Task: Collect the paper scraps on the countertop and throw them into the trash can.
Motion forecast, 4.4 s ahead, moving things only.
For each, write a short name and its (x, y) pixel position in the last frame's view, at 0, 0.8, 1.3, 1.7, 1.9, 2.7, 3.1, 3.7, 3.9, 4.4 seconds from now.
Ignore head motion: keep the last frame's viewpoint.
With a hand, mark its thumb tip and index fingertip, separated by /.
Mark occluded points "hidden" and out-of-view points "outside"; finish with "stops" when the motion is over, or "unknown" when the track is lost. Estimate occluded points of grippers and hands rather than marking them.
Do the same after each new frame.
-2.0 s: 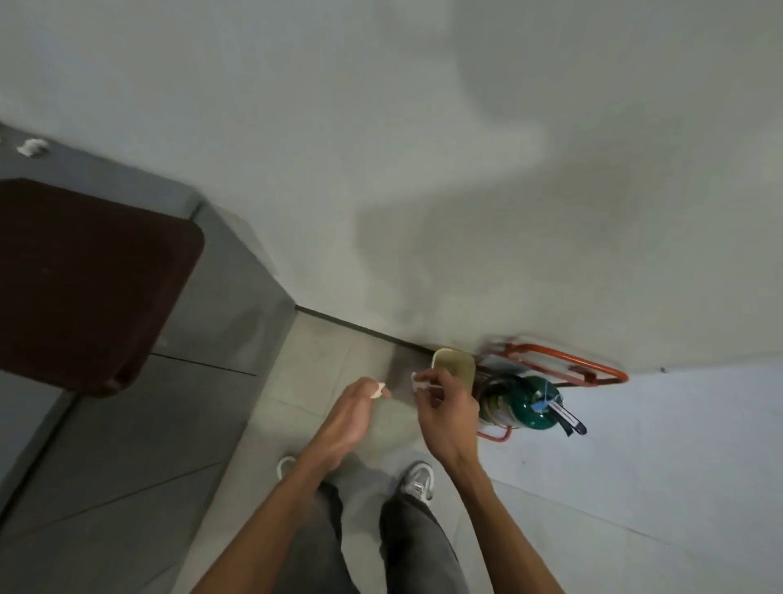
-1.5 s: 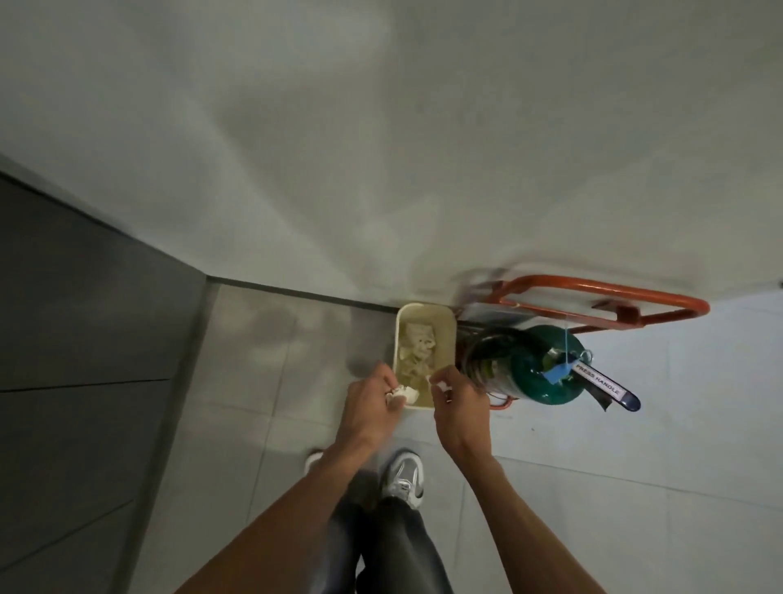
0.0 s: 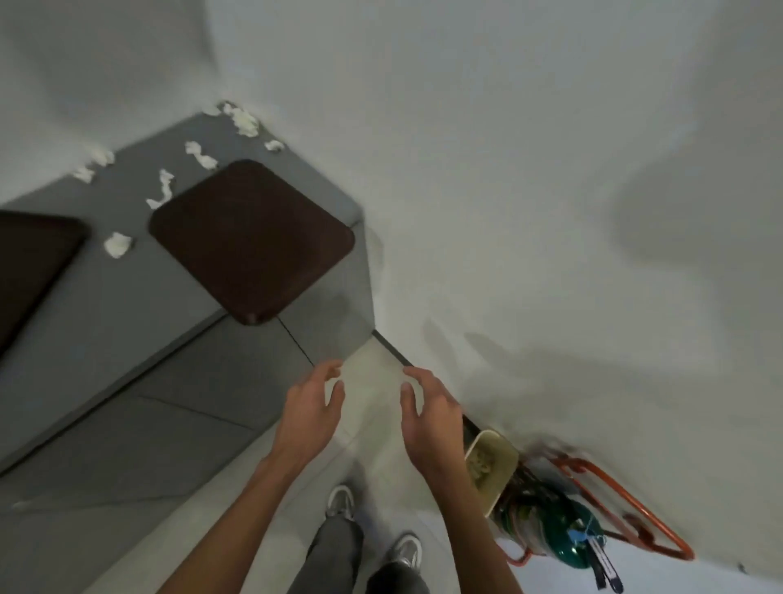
round white paper wad: (117, 245) (117, 245) (120, 245) (119, 244) (103, 241) (93, 203) (200, 225) (447, 384) (479, 453) (474, 471)
long twisted white paper strip: (164, 190) (164, 190) (164, 190) (164, 190) (157, 184) (147, 188) (241, 242) (493, 440) (520, 494) (491, 480)
left hand: (339, 382)/(340, 364) (105, 290)/(106, 279) (100, 248)/(105, 235) (100, 234)/(104, 236) (85, 227)/(90, 229) (69, 190)/(70, 194) (175, 217)/(184, 211) (449, 389)/(449, 384) (485, 462)/(484, 452) (474, 472)/(475, 470)
right hand: (407, 382)/(405, 372) (207, 293)/(204, 282) (157, 236)/(152, 229) (138, 199)/(140, 178) (130, 191)/(139, 171) (114, 171)/(112, 169) (212, 226)/(204, 219) (493, 444)/(500, 437) (524, 496)/(537, 497) (501, 482)/(498, 478)

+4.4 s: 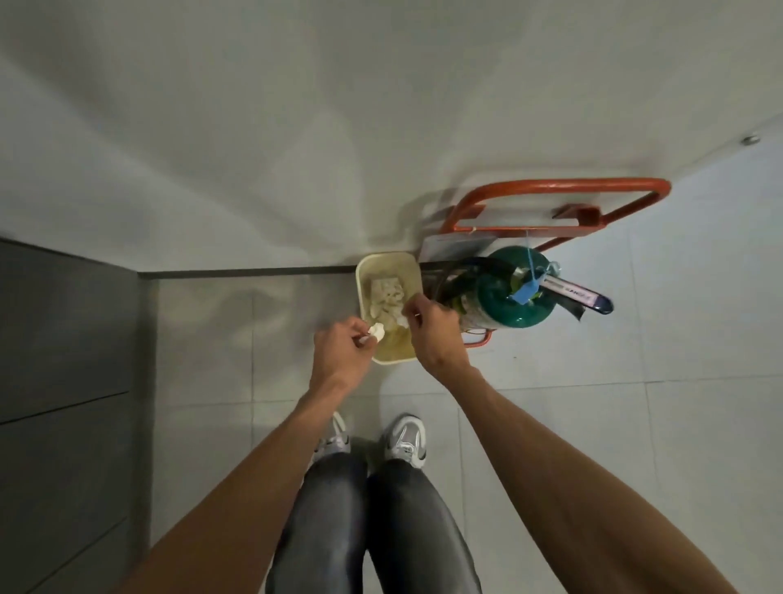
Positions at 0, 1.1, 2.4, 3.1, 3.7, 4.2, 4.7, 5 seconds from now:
small white paper wad: hidden hidden hidden hidden outside hidden outside (243, 399)
left hand: (372, 338)/(372, 334) outside unknown
right hand: (413, 315)/(406, 314) outside unknown

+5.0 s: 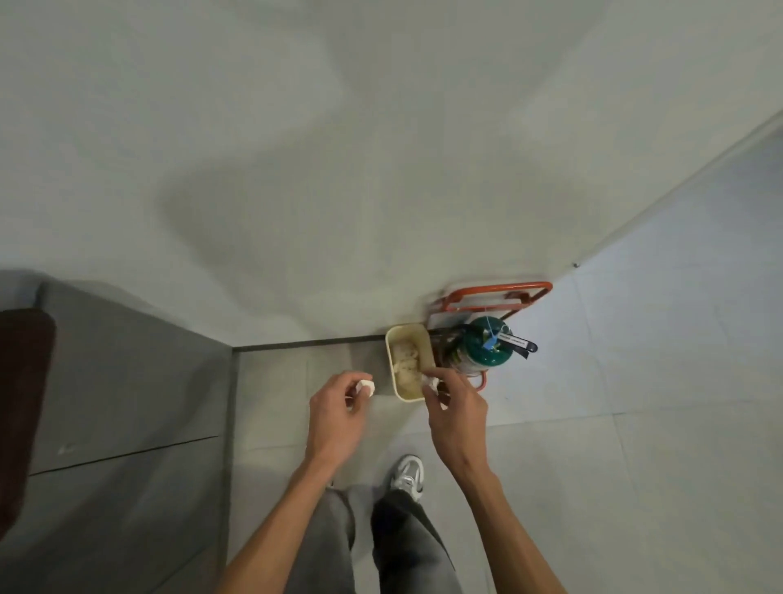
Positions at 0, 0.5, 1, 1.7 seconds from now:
small white paper wad: (366, 387) (410, 369) hidden hidden
left hand: (368, 390)/(373, 381) (407, 374)/(409, 372) (401, 367)/(402, 356) (217, 404)/(204, 375)
right hand: (423, 388)/(422, 374) (433, 390)/(430, 379) (421, 380)/(421, 368) (291, 382)/(286, 359)

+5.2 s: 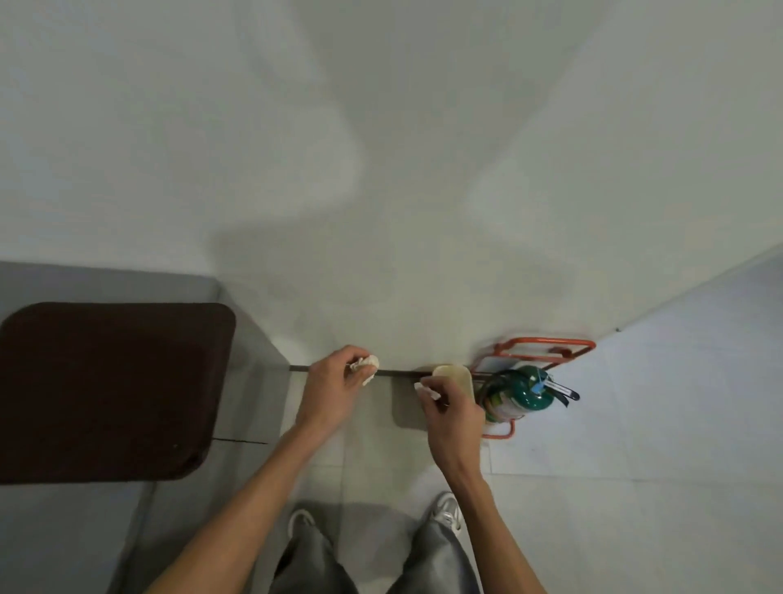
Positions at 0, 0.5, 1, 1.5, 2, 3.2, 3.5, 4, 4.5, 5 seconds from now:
small white paper wad: (425, 389) (496, 413) (468, 418) hidden hidden hidden hidden hidden hidden hidden
large crumpled white paper scrap: (367, 365) (464, 405) (459, 400) hidden hidden hidden hidden hidden hidden hidden
left hand: (372, 370)/(371, 365) (472, 407)/(462, 397) (464, 400)/(458, 398) (436, 393)/(429, 388) (360, 424)/(347, 410) outside outside outside outside outside
right hand: (422, 392)/(422, 386) (494, 413)/(493, 410) (468, 420)/(466, 416) (464, 411)/(461, 402) (427, 406)/(418, 387) outside outside outside outside outside

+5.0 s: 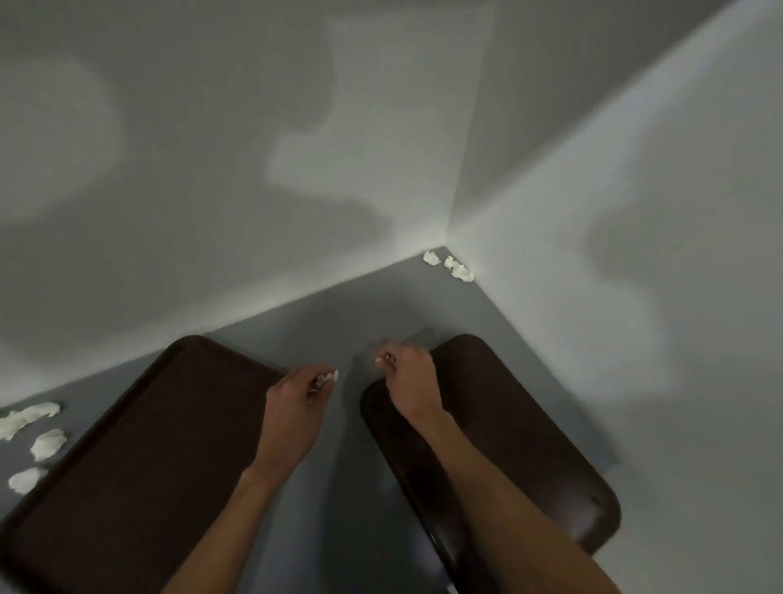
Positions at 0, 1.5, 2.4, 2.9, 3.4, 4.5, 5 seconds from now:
small white paper wad: (328, 377) outside hidden hidden hidden hidden hidden
crumpled white paper scrap: (379, 360) outside hidden hidden hidden hidden hidden
elongated crumpled white paper scrap: (460, 269) (460, 269) (460, 269) (460, 269) (460, 269) (456, 269) (451, 314)
left hand: (332, 383)/(334, 374) outside outside outside outside (421, 370)/(418, 349) (417, 347)/(419, 336)
right hand: (382, 361)/(380, 360) outside outside outside outside (468, 290)/(464, 261) (468, 307)/(461, 306)

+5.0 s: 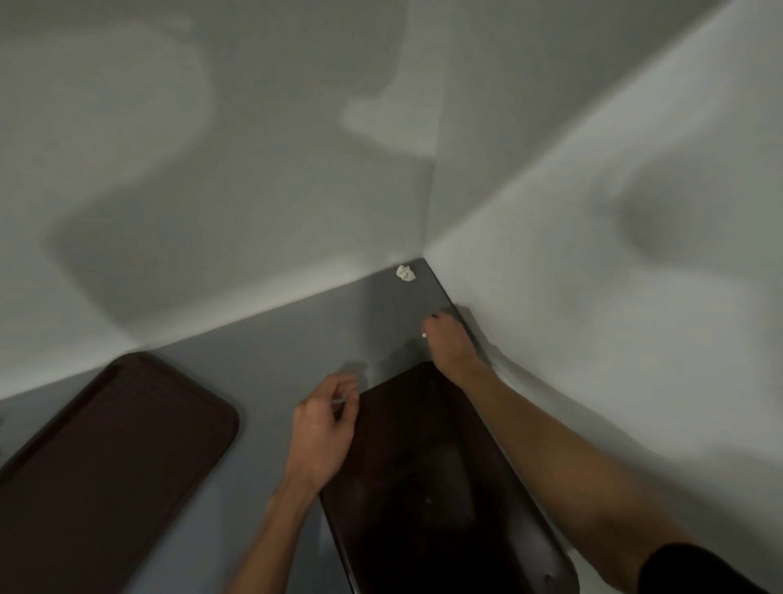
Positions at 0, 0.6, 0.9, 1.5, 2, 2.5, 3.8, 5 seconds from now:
elongated crumpled white paper scrap: (425, 333) (340, 363) (328, 379) (301, 412) (389, 534) outside hidden hidden
small white paper wad: (405, 273) (405, 273) (397, 274) (403, 331) outside outside hidden hidden
left hand: (352, 395)/(356, 381) (326, 354)/(337, 369) (310, 366)/(312, 397) (302, 422)/(311, 419) (399, 593)/(394, 590) outside outside unknown
right hand: (435, 334)/(428, 332) (357, 380)/(352, 369) (403, 291)/(396, 279) (404, 337)/(399, 334) outside outside outside unknown

